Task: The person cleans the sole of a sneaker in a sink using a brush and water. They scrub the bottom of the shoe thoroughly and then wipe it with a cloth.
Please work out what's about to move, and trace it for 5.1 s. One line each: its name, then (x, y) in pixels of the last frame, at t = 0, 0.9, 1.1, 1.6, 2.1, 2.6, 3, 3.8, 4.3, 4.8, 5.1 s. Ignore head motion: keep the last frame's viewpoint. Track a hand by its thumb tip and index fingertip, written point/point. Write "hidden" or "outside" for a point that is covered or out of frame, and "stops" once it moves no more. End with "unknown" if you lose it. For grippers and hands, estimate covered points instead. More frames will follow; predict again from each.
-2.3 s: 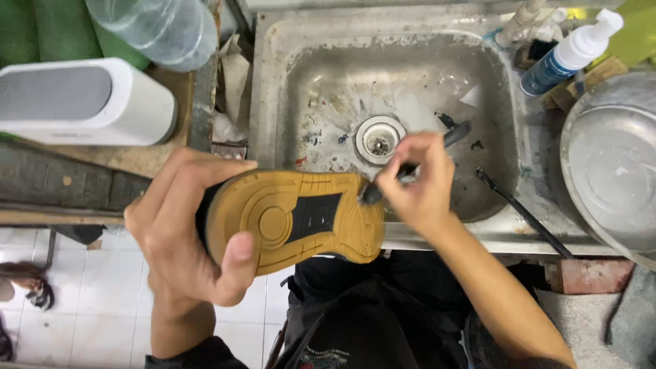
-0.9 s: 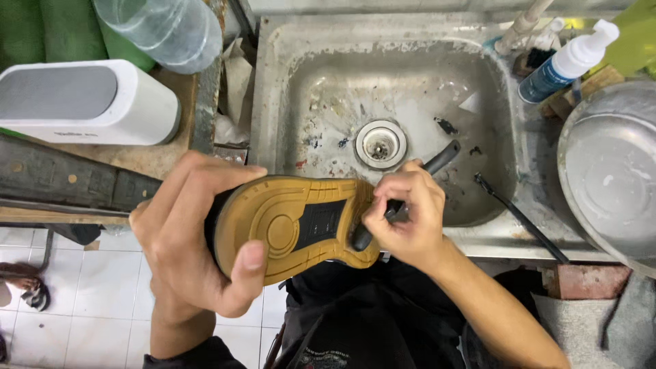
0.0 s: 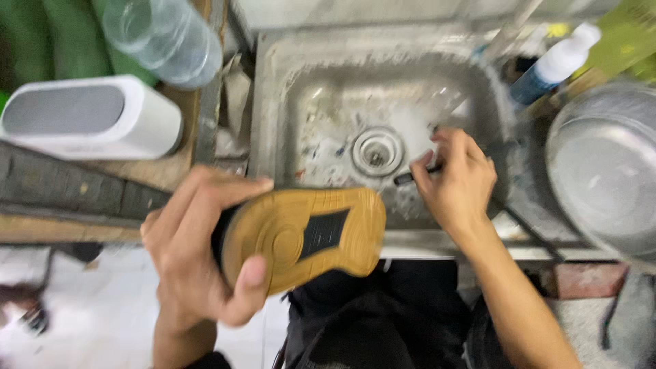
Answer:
black and white sneaker with tan sole: (302, 236) (361, 159) (368, 147) (366, 141) (373, 139) (372, 135) (374, 140) (361, 140) (356, 136) (360, 143) (356, 144)
black scrubbing brush with curved handle: (441, 166) (591, 143) (489, 171) (462, 189) (484, 168) (427, 205) (446, 157) (440, 199) (441, 199) (425, 208) (420, 206)
left hand: (259, 251)/(268, 188) (367, 57)/(384, 92) (383, 46)/(392, 80) (368, 42)/(388, 70) (376, 28)/(404, 66) (372, 25)/(401, 65) (385, 28)/(401, 74) (360, 34)/(371, 65) (351, 41)/(372, 72) (355, 36)/(379, 71) (347, 39)/(374, 70)
right hand: (436, 155)/(445, 139) (574, 156)/(579, 146) (442, 186)/(438, 183) (430, 195)/(427, 198) (434, 182)/(428, 187) (410, 206)/(380, 206) (388, 182)/(385, 178) (405, 203)/(389, 208) (411, 210)/(402, 213) (398, 218)/(394, 214) (394, 223)/(388, 217)

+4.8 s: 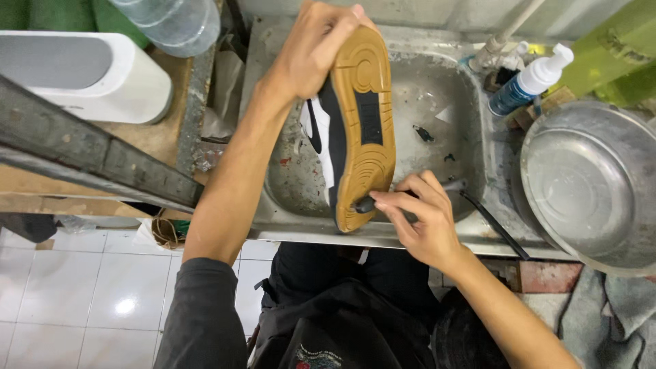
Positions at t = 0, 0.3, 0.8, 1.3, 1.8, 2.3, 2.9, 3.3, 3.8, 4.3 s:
black and white sneaker with tan sole: (356, 125) (352, 126) (349, 123) (348, 127) stops
black scrubbing brush with curved handle: (410, 197) (406, 195) (439, 187) (414, 210) (412, 215) (422, 199) (410, 210) (419, 205) (417, 198) (415, 198)
left hand: (363, 15)/(379, 56) (354, 17)/(374, 56) (338, 27)/(359, 49) (336, 22)/(356, 52) (335, 22)/(353, 54) (326, 23)/(340, 51) (326, 22)/(326, 49) (325, 25)/(346, 55) (328, 22)/(358, 57) (325, 25)/(356, 57)
right hand: (383, 206)/(381, 201) (379, 211)/(374, 204) (401, 204)/(394, 208) (385, 214)/(380, 214) (379, 222)/(376, 220) (387, 212)/(385, 215) (376, 223)/(370, 217) (380, 220)/(375, 220) (388, 210)/(385, 208) (390, 200)/(382, 201)

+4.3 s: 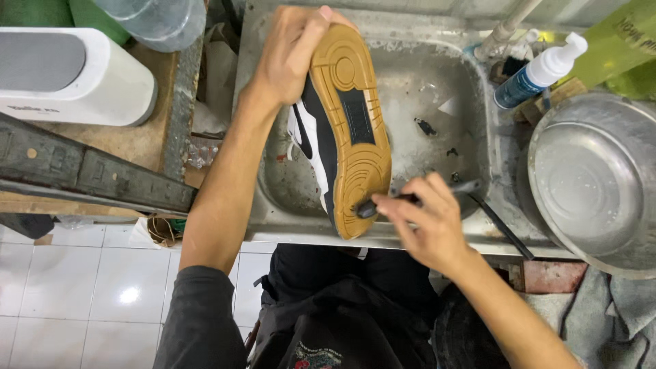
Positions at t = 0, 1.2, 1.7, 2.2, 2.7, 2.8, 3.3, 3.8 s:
black scrubbing brush with curved handle: (418, 198) (430, 202) (428, 198) (418, 201) (408, 213) (408, 213) (412, 213) (438, 199)
left hand: (323, 14)/(358, 48) (321, 18)/(352, 44) (317, 18)/(352, 42) (316, 22)/(348, 43) stops
right hand: (393, 200)/(384, 202) (397, 215)/(394, 213) (390, 220)/(384, 219) (384, 222)/(377, 214) (376, 222)/(368, 221) (375, 224)/(367, 220) (379, 224)/(371, 222) (403, 210)/(393, 206)

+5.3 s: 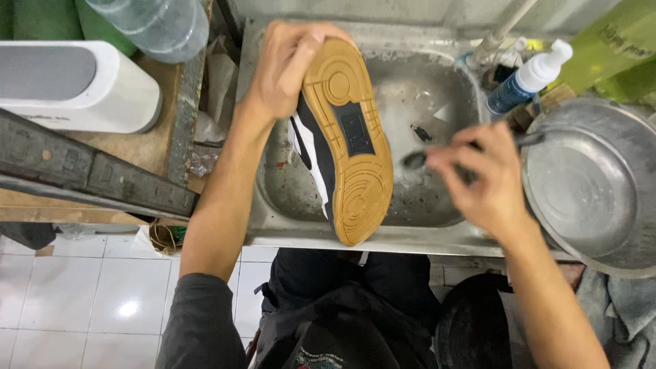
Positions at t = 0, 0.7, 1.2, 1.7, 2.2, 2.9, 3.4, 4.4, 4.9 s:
black and white sneaker with tan sole: (346, 138) (346, 132) (343, 140) (344, 129) (343, 136) (344, 133) (347, 138) (410, 155) (431, 162)
black scrubbing brush with curved handle: (474, 149) (471, 143) (419, 167) (439, 144) (446, 147) (422, 177) (589, 151) (539, 244) (546, 256)
grey cleaning cloth: (617, 313) (617, 313) (617, 313) (617, 313) (617, 313) (617, 313) (617, 313) (617, 313) outside
left hand: (318, 37)/(355, 49) (319, 31)/(356, 52) (321, 31)/(359, 53) (316, 30)/(353, 50) (312, 26)/(353, 51) (314, 25)/(350, 52) (317, 16)/(365, 57) (443, 33)/(460, 76) (475, 40)/(480, 82)
right hand: (430, 160)/(428, 159) (430, 141)/(434, 133) (392, 157)/(389, 153) (413, 152)/(408, 144) (417, 154)/(414, 147) (410, 168)/(411, 162) (566, 150)/(571, 144) (531, 269)/(541, 262) (650, 337)/outside

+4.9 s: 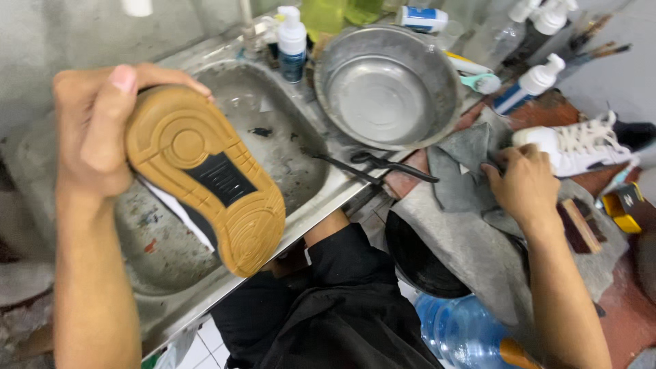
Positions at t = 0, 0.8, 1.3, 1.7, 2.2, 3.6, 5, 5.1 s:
black and white sneaker with tan sole: (208, 179) (198, 185) (80, 150) (142, 206) (147, 261) (116, 250) (135, 217) (142, 206)
grey cleaning cloth: (472, 174) (456, 293) outside (172, 331) outside outside (327, 284) (371, 253)
left hand: (127, 75)/(199, 93) (110, 80)/(185, 94) outside/(130, 125) outside/(115, 124) (10, 157)/(76, 173) outside/(78, 164) outside/(80, 135) outside/(79, 124)
right hand: (485, 171)/(500, 165) (536, 143)/(530, 145) (149, 217)/(97, 202) (269, 289)/(255, 276) (131, 147)/(125, 121) (249, 213)/(254, 201) (391, 244)/(382, 224) (428, 216)/(433, 185)

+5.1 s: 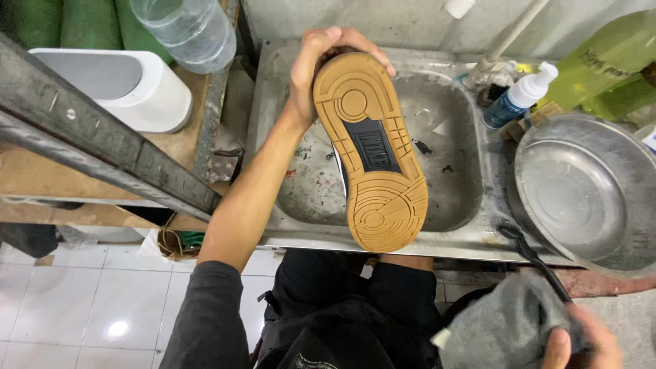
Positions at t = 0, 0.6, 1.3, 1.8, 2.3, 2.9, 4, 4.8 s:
black and white sneaker with tan sole: (369, 149) (367, 150) (390, 161) (391, 164) (398, 169) (400, 176) (389, 156) (389, 155)
grey cleaning cloth: (504, 323) (448, 319) (406, 262) (406, 267) (408, 263) (403, 267) (396, 306) (425, 248)
left hand: (336, 35)/(382, 69) (327, 31)/(374, 62) (373, 58)/(414, 90) (382, 67)/(421, 101) (394, 83)/(423, 103) (401, 92)/(426, 106) (369, 55)/(403, 86) (371, 54)/(408, 85)
right hand: (547, 334)/(573, 311) (542, 344)/(514, 315) (413, 218)/(417, 213) (421, 225)/(415, 220) (425, 222)/(424, 215) (417, 226)/(417, 220) (440, 335)/(452, 331) (430, 221)/(445, 216)

